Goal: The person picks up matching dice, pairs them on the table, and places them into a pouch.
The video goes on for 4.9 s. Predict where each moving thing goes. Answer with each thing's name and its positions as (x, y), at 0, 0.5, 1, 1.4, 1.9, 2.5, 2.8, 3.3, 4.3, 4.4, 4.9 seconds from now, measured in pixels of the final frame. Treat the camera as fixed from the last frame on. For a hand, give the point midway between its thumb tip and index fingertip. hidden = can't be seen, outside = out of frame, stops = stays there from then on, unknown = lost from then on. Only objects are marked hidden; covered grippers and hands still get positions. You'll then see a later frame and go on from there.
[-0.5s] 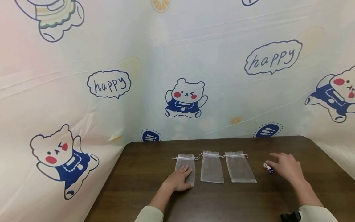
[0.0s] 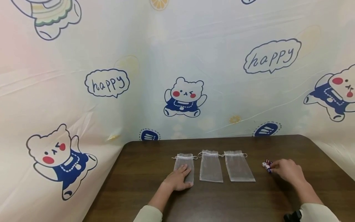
blue die: (270, 170) (270, 170) (262, 166) (242, 163) (222, 165) (204, 178) (203, 185) (205, 193) (207, 196) stops
right hand: (267, 169) (267, 170) (259, 168) (239, 164) (218, 167) (200, 179) (198, 186) (202, 195) (211, 179) (214, 174) (244, 152)

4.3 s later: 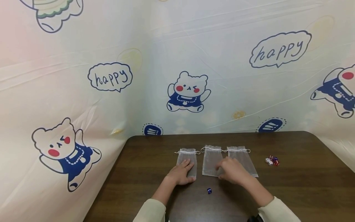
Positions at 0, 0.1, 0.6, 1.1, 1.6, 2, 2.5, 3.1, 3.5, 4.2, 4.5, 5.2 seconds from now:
blue die: (275, 159) (275, 159) (275, 159) (275, 159) (275, 158) (275, 158) (274, 158) (268, 153) (250, 154) (230, 161) (223, 169) (217, 184)
right hand: (214, 174) (217, 169) (247, 149) (273, 153) (272, 161) (272, 160) (270, 160) (265, 155) (248, 157) (226, 163) (219, 171) (213, 185)

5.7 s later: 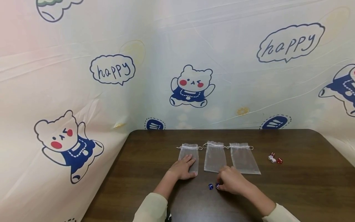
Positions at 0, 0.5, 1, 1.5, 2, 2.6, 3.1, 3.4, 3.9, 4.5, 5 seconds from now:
white sheer drawstring pouch: (189, 159) (189, 159) (189, 159) (189, 157) (188, 152) (208, 156) (214, 163) (213, 162) (217, 161) (214, 161) (213, 162)
left hand: (191, 166) (192, 166) (191, 166) (189, 164) (185, 156) (200, 158) (212, 168) (214, 170) (210, 167) (196, 151) (202, 158)
right hand: (214, 187) (214, 188) (215, 184) (216, 182) (216, 174) (212, 158) (215, 157) (216, 156) (220, 154) (218, 157) (216, 158)

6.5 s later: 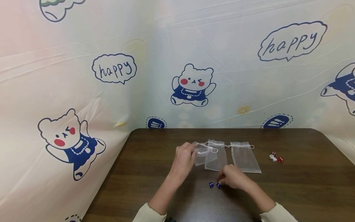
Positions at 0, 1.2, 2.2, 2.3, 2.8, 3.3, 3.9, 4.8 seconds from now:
white sheer drawstring pouch: (204, 154) (206, 157) (212, 160) (212, 160) (212, 161) (207, 157) (204, 154) (203, 154)
blue die: (219, 185) (222, 165) (224, 144) (221, 146) (211, 160) (209, 155) (205, 152) (205, 152)
left hand: (193, 149) (195, 151) (201, 155) (201, 155) (202, 156) (199, 153) (195, 150) (194, 151)
right hand: (214, 184) (219, 166) (220, 145) (217, 146) (208, 152) (212, 151) (211, 161) (206, 183)

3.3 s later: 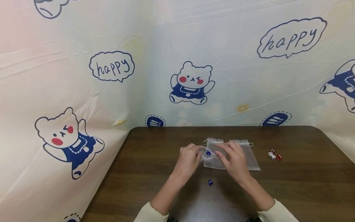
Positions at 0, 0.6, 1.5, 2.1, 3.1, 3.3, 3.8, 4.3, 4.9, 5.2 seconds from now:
blue die: (210, 183) (210, 183) (210, 182) (210, 183) (220, 151) (220, 148) (220, 146) (211, 151) (207, 160) (205, 165)
blue die: (208, 153) (204, 150) (204, 150) (204, 151) (206, 153) (206, 153) (207, 155) (209, 156) (206, 162) (204, 166)
right hand: (211, 149) (210, 159) (205, 181) (207, 184) (216, 154) (217, 150) (217, 147) (207, 151) stops

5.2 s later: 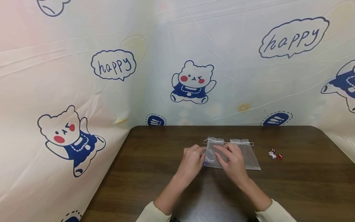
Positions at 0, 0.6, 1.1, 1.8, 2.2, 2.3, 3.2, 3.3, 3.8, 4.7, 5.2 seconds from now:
white sheer drawstring pouch: (210, 158) (210, 158) (210, 158) (211, 159) (213, 159) (214, 159) (213, 158) (213, 158) (214, 155) (187, 157) (184, 152)
blue die: (206, 163) (206, 163) (205, 163) (211, 163) (215, 163) (217, 164) (218, 167) (218, 167) (219, 163) (192, 164) (189, 160)
blue die: (205, 165) (203, 165) (203, 164) (207, 165) (211, 164) (213, 165) (214, 168) (214, 167) (215, 165) (189, 165) (187, 161)
left hand: (201, 152) (201, 152) (201, 151) (201, 152) (201, 152) (201, 151) (191, 149) (191, 149) (185, 148) (159, 146) (158, 141)
right hand: (209, 149) (212, 149) (215, 155) (219, 155) (223, 151) (225, 150) (236, 146) (236, 146) (242, 144) (212, 148) (203, 145)

